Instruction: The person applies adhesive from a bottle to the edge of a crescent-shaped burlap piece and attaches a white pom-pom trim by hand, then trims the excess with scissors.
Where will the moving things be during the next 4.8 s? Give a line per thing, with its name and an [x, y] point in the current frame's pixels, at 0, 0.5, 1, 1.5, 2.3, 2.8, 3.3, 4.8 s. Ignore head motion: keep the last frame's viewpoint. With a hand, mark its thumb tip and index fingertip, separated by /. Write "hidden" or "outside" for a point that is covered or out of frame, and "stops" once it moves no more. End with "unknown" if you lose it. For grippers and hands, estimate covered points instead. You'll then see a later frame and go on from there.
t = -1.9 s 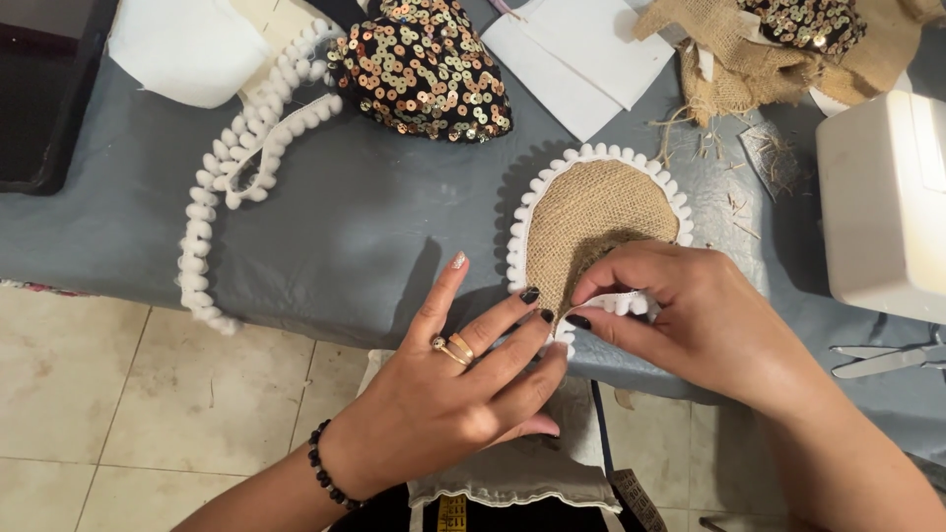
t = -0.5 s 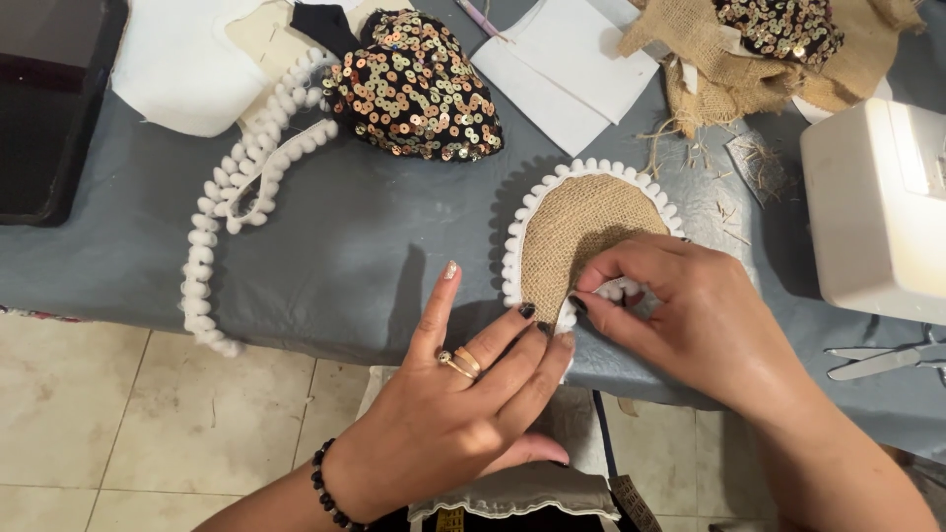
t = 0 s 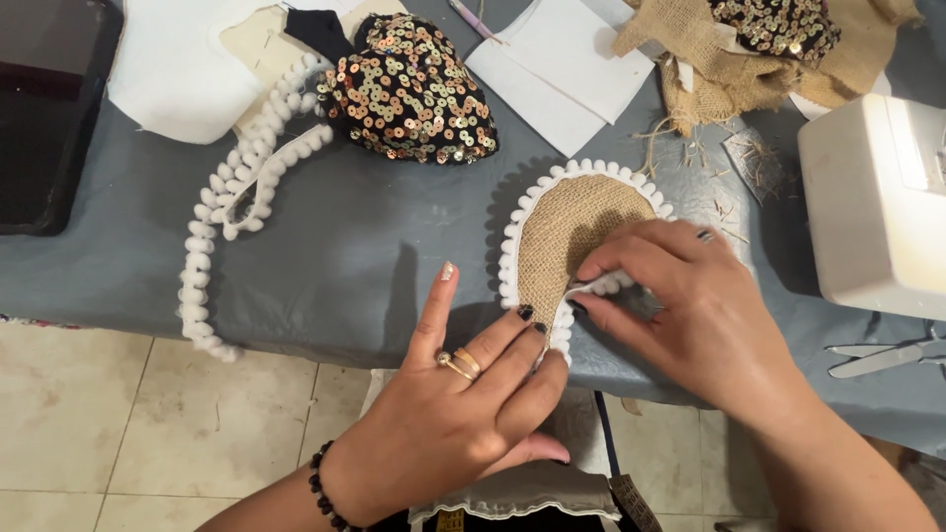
left hand: [577, 451]/[548, 358] [561, 443]/[535, 380] [562, 429]/[539, 370] [559, 436]/[537, 359] [557, 437]/[539, 357] [554, 426]/[538, 360] [557, 371]/[542, 369] [575, 400]/[543, 374]
right hand: [581, 301]/[583, 280] [581, 360]/[575, 345] [584, 354]/[568, 350] [578, 389]/[574, 356] [557, 411]/[558, 347] [555, 415]/[564, 363] [589, 374]/[577, 358] [669, 363]/[688, 352]

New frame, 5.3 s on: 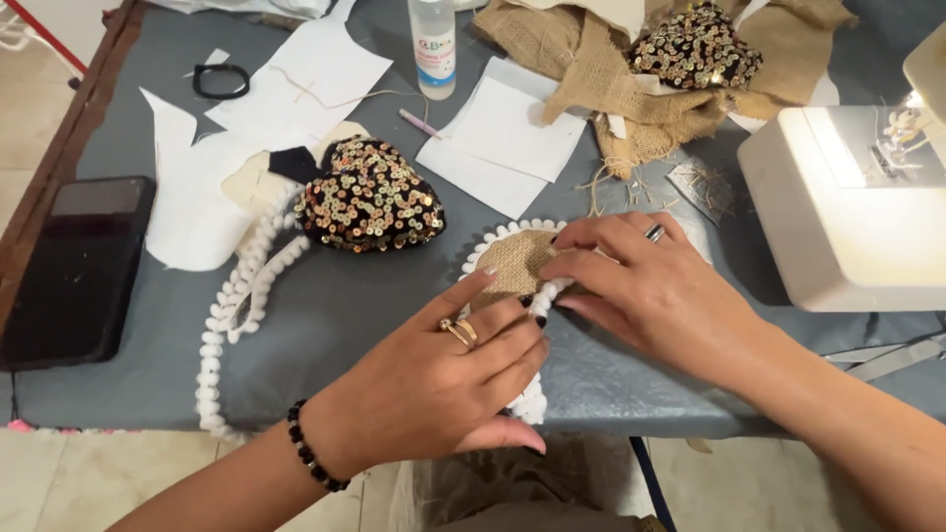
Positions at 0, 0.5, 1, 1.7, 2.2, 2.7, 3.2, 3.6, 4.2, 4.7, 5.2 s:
burlap crescent with white pom-pom trim: [517, 281] [519, 272] [520, 268] [525, 266] [524, 263] [527, 261] [525, 260] [525, 259] [536, 271] [528, 271] [529, 273]
left hand: [548, 451]/[533, 347] [544, 435]/[523, 347] [541, 425]/[524, 338] [543, 431]/[518, 332] [544, 423]/[541, 314] [553, 414]/[537, 301] [558, 415]/[529, 303] [575, 403]/[538, 308] [588, 383]/[553, 303] stops
right hand: [566, 293]/[551, 271] [575, 305]/[559, 295] [575, 298]/[544, 292] [599, 298]/[575, 281] [607, 295]/[567, 284] [596, 306]/[564, 288] [609, 303]/[579, 286] [600, 299]/[574, 279] [617, 297]/[608, 286] [626, 310]/[601, 292] [651, 300]/[620, 289]

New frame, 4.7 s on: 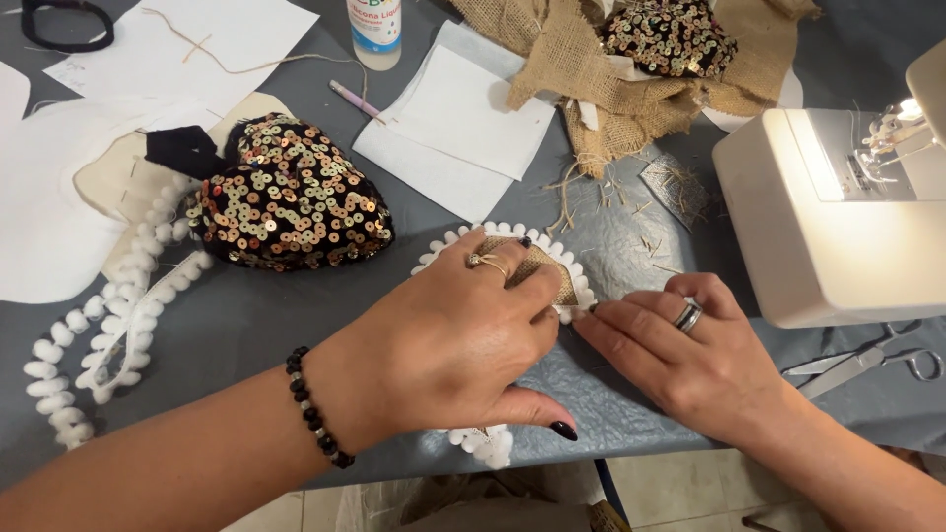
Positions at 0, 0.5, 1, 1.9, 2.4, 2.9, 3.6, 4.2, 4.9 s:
burlap crescent with white pom-pom trim: [500, 293] [500, 294] [499, 292] [493, 320] outside outside outside outside outside
left hand: [572, 431]/[526, 330] [577, 431]/[526, 327] [573, 432]/[522, 325] [504, 330]/[492, 227] outside outside outside outside outside
right hand: [611, 339]/[582, 317] [637, 326]/[604, 314] [622, 327]/[587, 311] [679, 518]/[689, 468] outside outside outside outside outside

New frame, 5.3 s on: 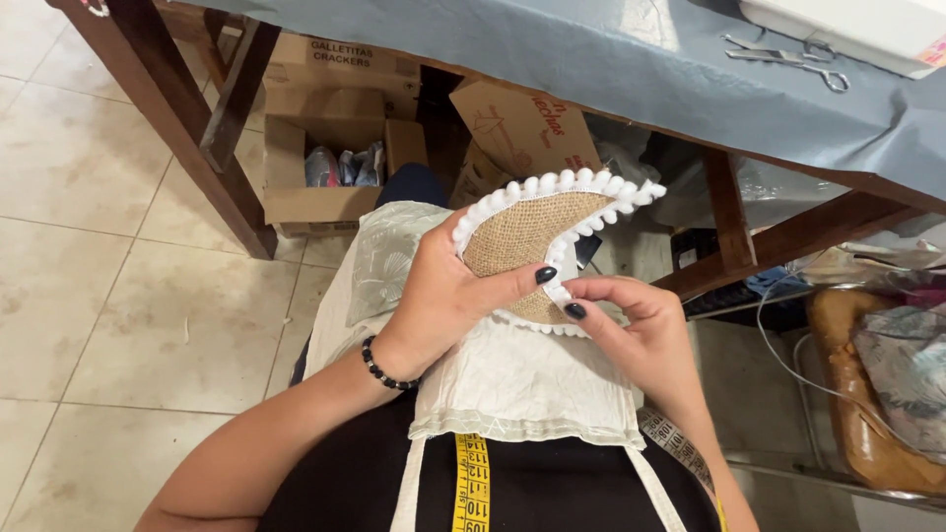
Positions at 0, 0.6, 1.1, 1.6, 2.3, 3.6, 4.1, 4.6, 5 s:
burlap crescent with white pom-pom trim: [517, 244] [512, 237] [506, 234] [512, 235] [515, 235] [521, 165] [548, 152] [573, 150] [574, 167]
left hand: [550, 274]/[524, 208] [545, 271]/[520, 202] [541, 263]/[518, 202] [549, 266]/[524, 204] [549, 265]/[522, 207] [559, 194]/[530, 145] [596, 188]/[565, 115] [611, 191]/[588, 97] [618, 185]/[593, 115]
right hand: [575, 304]/[568, 294] [583, 306]/[572, 296] [593, 303]/[579, 292] [569, 313]/[575, 289] [554, 322]/[567, 283] [667, 240]/[584, 240] [560, 247]/[556, 232] [562, 242]/[568, 215] [602, 185]/[604, 182]

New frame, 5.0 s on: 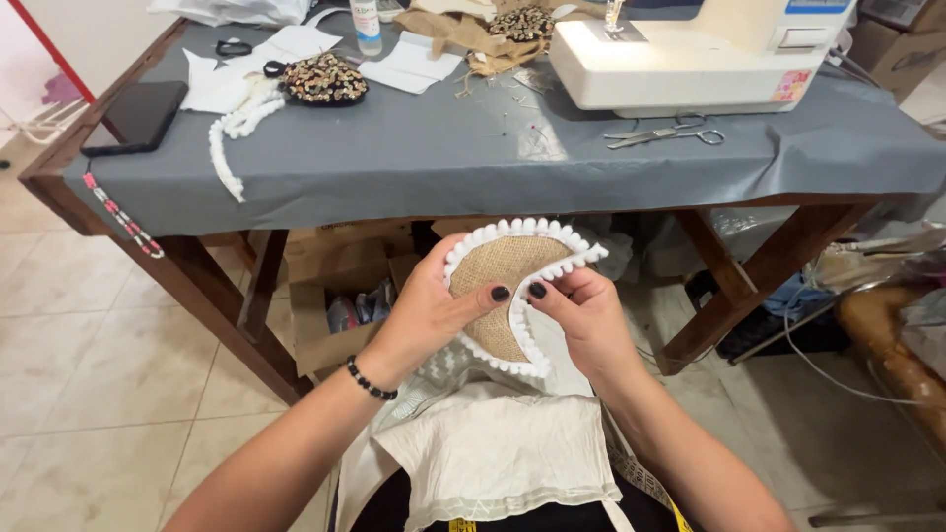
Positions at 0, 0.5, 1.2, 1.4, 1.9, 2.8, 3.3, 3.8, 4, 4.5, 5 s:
burlap crescent with white pom-pom trim: [497, 281] [497, 292] [492, 296] [494, 300] [487, 299] [413, 283] [397, 212] [417, 91] [422, 70] [428, 62] [435, 56]
metal scissors: [665, 133] [665, 133] [665, 133] [665, 133] [665, 133] [657, 138] [652, 187] [556, 130] [552, 115] [547, 106] [544, 94]
left hand: [518, 290]/[497, 242] [532, 297]/[510, 262] [521, 307]/[500, 274] [526, 309]/[502, 278] [520, 304]/[498, 274] [419, 283]/[419, 249] [408, 190]/[405, 173] [435, 77]/[426, 71] [439, 58]/[431, 56] [445, 46]/[438, 48] [444, 42]/[442, 42]
right hand: [528, 286]/[532, 283] [531, 292]/[541, 288] [577, 262]/[571, 254] [579, 259]/[572, 257] [581, 260]/[568, 265] [708, 158]/[684, 130] [624, 205]/[636, 162] [545, 182]/[568, 132] [540, 159]/[561, 116] [538, 152]/[561, 115] [530, 139]/[561, 107]

